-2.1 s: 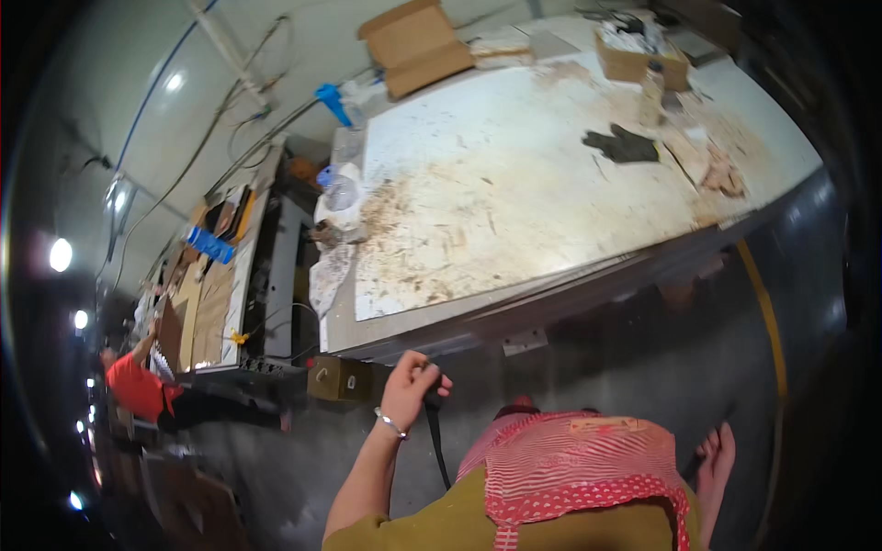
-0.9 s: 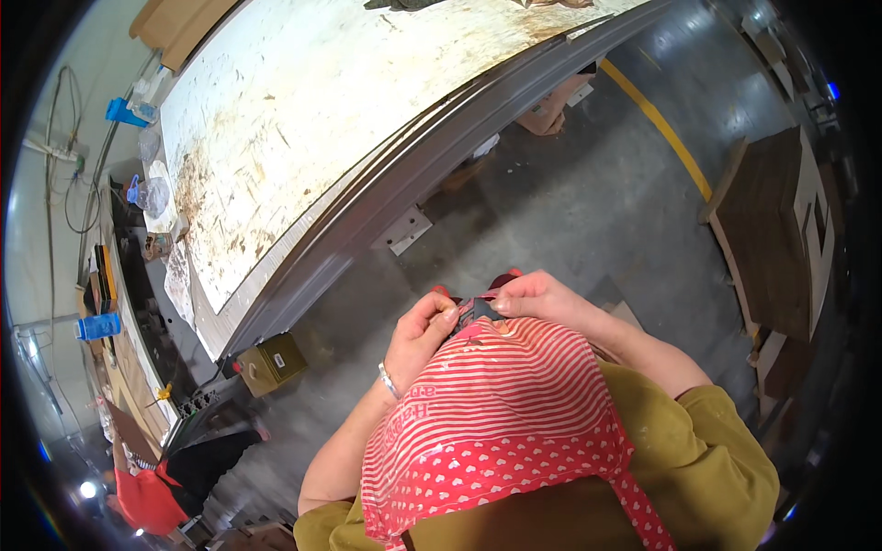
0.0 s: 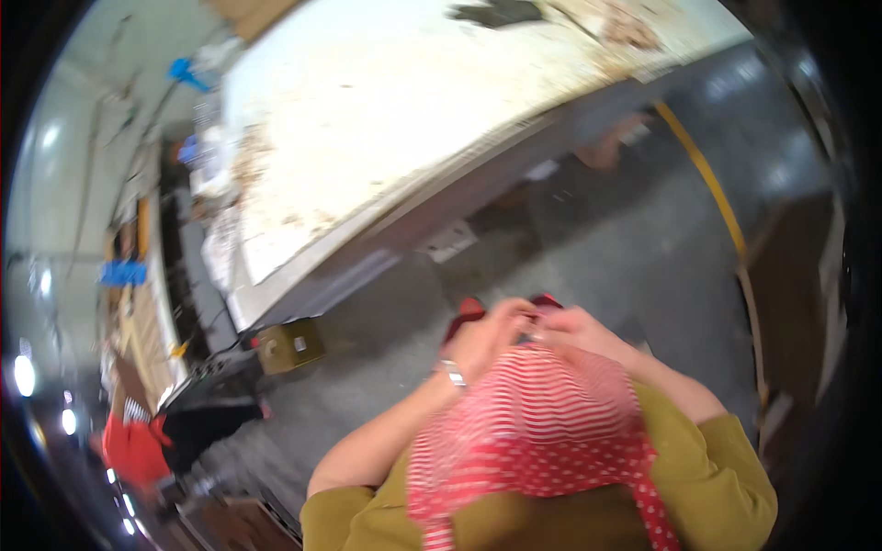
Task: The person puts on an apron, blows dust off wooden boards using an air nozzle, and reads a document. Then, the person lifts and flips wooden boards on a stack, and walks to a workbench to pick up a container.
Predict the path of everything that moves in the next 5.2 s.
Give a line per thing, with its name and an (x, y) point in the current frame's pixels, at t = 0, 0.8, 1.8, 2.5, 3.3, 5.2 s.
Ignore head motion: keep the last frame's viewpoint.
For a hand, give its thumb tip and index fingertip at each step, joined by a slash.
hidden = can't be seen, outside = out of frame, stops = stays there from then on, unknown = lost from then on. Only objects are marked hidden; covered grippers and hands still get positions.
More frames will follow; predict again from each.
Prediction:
yellow air blow gun with hose: (178, 351) (178, 351) (396, 308) (622, 411) (451, 309) (640, 284)
left hand: (521, 325)/(524, 309) (485, 394)/(487, 394) (419, 313)/(399, 297) (647, 373)/(645, 384) (454, 483)/(443, 465) (428, 425)/(434, 435)
right hand: (534, 335)/(529, 344) (625, 472)/(622, 465) (656, 492)/(653, 482) (662, 507)/(679, 481) (446, 371)/(431, 353) (657, 281)/(644, 303)

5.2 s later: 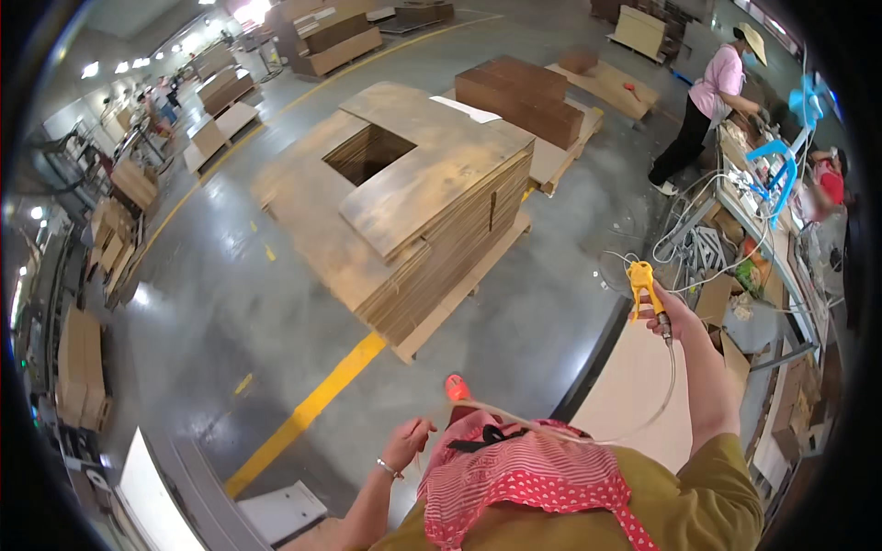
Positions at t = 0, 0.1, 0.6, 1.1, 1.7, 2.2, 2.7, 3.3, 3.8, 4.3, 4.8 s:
yellow air blow gun with hose: (642, 284) (643, 288) (638, 247) (663, 274) (576, 311) (553, 311) (497, 326) (539, 219) (483, 192) (461, 312) (556, 312)
left hand: (429, 423)/(435, 433) (428, 424)/(434, 428) (466, 314)/(462, 289) (529, 300)/(523, 272) (496, 320)/(493, 286) (473, 370)/(461, 338) (479, 383)/(470, 352) (464, 387)/(473, 354) (444, 387)/(451, 345) (469, 385)/(461, 342) (415, 372)/(390, 333)
right hand: (660, 282)/(647, 303) (655, 283)/(644, 304) (649, 243)/(636, 261) (675, 272)/(663, 289) (590, 315)/(589, 333) (564, 318)/(558, 335) (505, 334)/(504, 348) (545, 221)/(534, 239) (485, 196)/(478, 215) (476, 317)/(485, 338) (568, 320)/(564, 340)

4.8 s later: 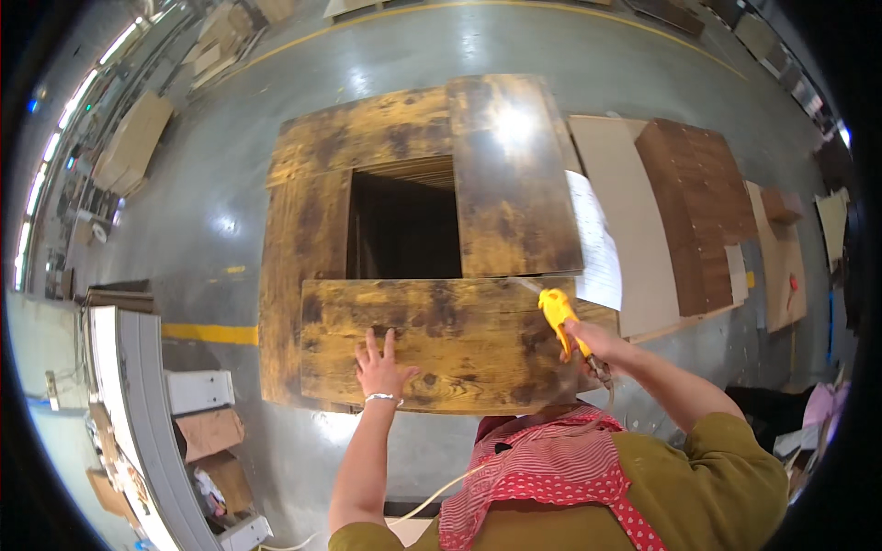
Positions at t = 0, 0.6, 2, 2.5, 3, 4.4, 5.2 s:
yellow air blow gun with hose: (558, 313) (504, 292) (569, 219) (516, 343) (415, 350) (315, 266) (508, 463)
white printed paper sheet: (595, 242) (595, 242) (595, 242) (595, 242) (595, 242) (518, 238) (655, 280)
left hand: (417, 371)/(391, 331) (399, 402)/(369, 371) (480, 331)/(479, 304) (397, 353)/(389, 330) (443, 408)/(439, 401) (335, 297)/(326, 304) (501, 501)/(506, 488)
right hand: (570, 321)/(565, 341) (512, 303)/(506, 317) (572, 221)/(559, 235) (529, 346)/(524, 366) (413, 374)/(415, 365) (558, 255)/(556, 250) (652, 283)/(649, 278)

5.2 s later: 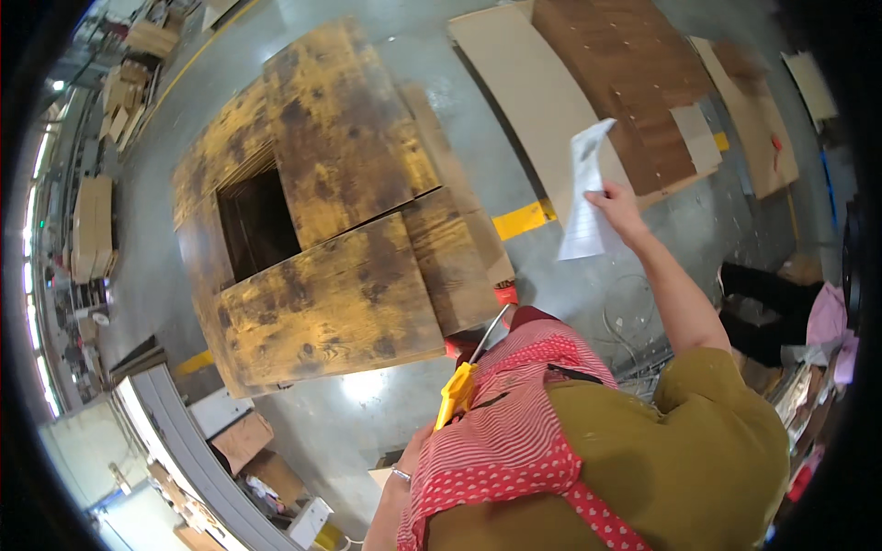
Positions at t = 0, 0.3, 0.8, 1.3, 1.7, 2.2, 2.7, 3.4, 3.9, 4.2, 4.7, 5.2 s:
yellow air blow gun with hose: (456, 391) (498, 405) (459, 399) (527, 313) (469, 228) (509, 297) (433, 377) (428, 391) (379, 440) (358, 419) (294, 415) (265, 402)
white printed paper sheet: (590, 193) (587, 242) (639, 311) (645, 273) (648, 286) (653, 278) (648, 263) (590, 259) (378, 321) (285, 301) (355, 294) (290, 297)
left hand: (453, 432)/(459, 419) (477, 429)/(486, 414) (478, 417)/(465, 421) (546, 327)/(533, 342) (492, 240)/(470, 255) (525, 310)/(507, 322) (453, 381)/(440, 393) (442, 416)/(428, 404) (393, 449)/(387, 452) (372, 428)/(371, 430) (304, 423)/(308, 425) (271, 414)/(274, 414)
right hand: (588, 197)/(587, 194) (619, 267)/(616, 258) (646, 317)/(644, 312) (669, 286)/(665, 280) (670, 294)/(666, 291) (670, 285)/(667, 282) (659, 270)/(655, 267) (588, 285)/(585, 272) (385, 346)/(377, 333) (324, 302)/(312, 294) (373, 313)/(374, 304) (300, 316)/(303, 312)

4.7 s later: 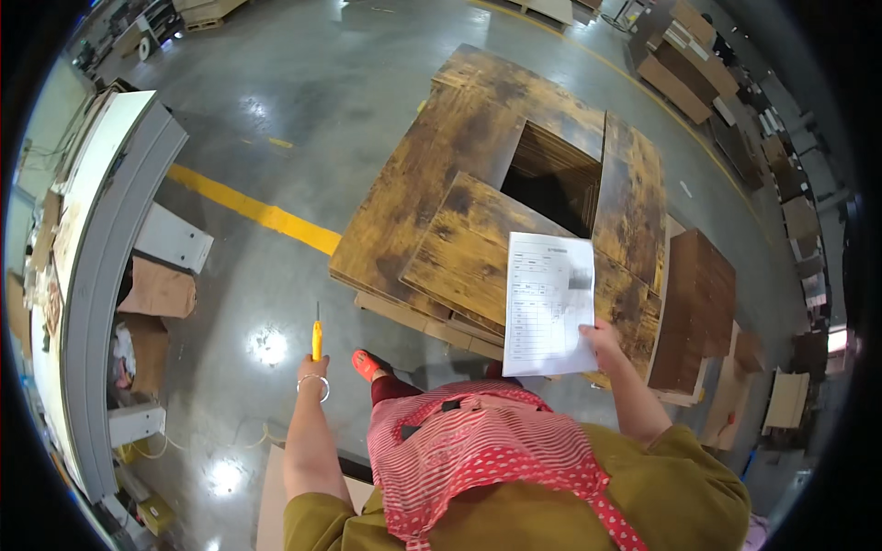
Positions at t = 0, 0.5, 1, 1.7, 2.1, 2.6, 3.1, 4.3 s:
yellow air blow gun with hose: (317, 340) (300, 298) (325, 264) (389, 137) (351, 211) (273, 291) (259, 422) (226, 450)
white printed paper sheet: (550, 303) (497, 250) (468, 238) (486, 257) (487, 264) (482, 247) (422, 264) (156, 370)
left hand: (328, 359)/(319, 363) (297, 316)/(292, 319) (314, 276)/(311, 279) (377, 149)/(378, 154) (335, 223)/(337, 225) (265, 305)/(264, 302) (267, 438)/(261, 438) (232, 462)/(228, 457)
right hand: (581, 328)/(579, 323) (526, 279)/(522, 278) (495, 263)/(497, 257) (498, 270)/(501, 270) (500, 277)/(504, 276) (502, 266)/(503, 265) (457, 269)/(459, 265) (169, 359)/(173, 358)

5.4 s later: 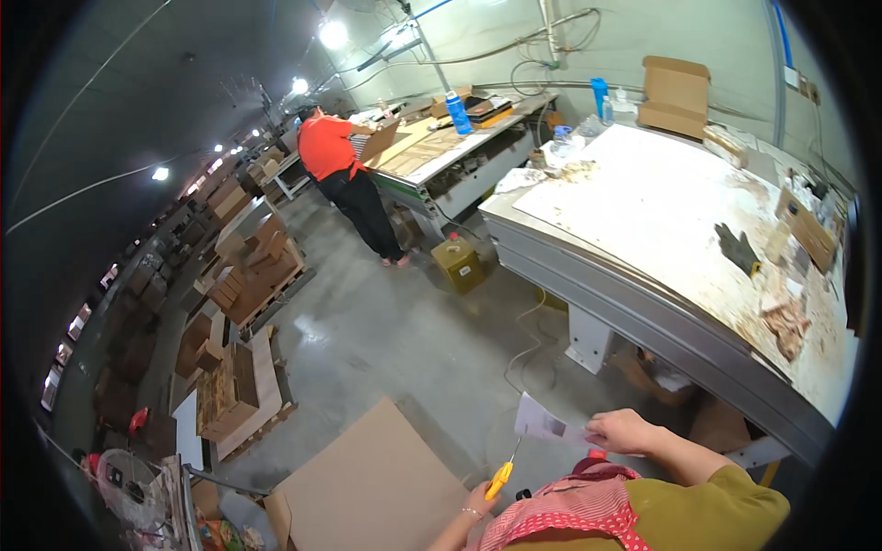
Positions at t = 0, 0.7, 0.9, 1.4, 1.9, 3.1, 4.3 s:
yellow air blow gun with hose: (499, 479) (312, 399) (333, 342) (424, 208) (396, 157) (428, 186) (420, 201)
white printed paper sheet: (551, 424) (420, 296) (421, 262) (450, 188) (481, 170) (478, 173) (477, 178)
left hand: (499, 495)/(489, 484) (335, 397)/(339, 400) (347, 342)/(354, 345) (426, 210)/(429, 210) (400, 156)/(402, 158) (434, 185)/(432, 191) (431, 202)/(427, 206)
right hand: (592, 440)/(596, 433) (459, 290)/(461, 287) (446, 264)/(454, 264) (465, 196)/(467, 198) (482, 177)/(487, 177) stops

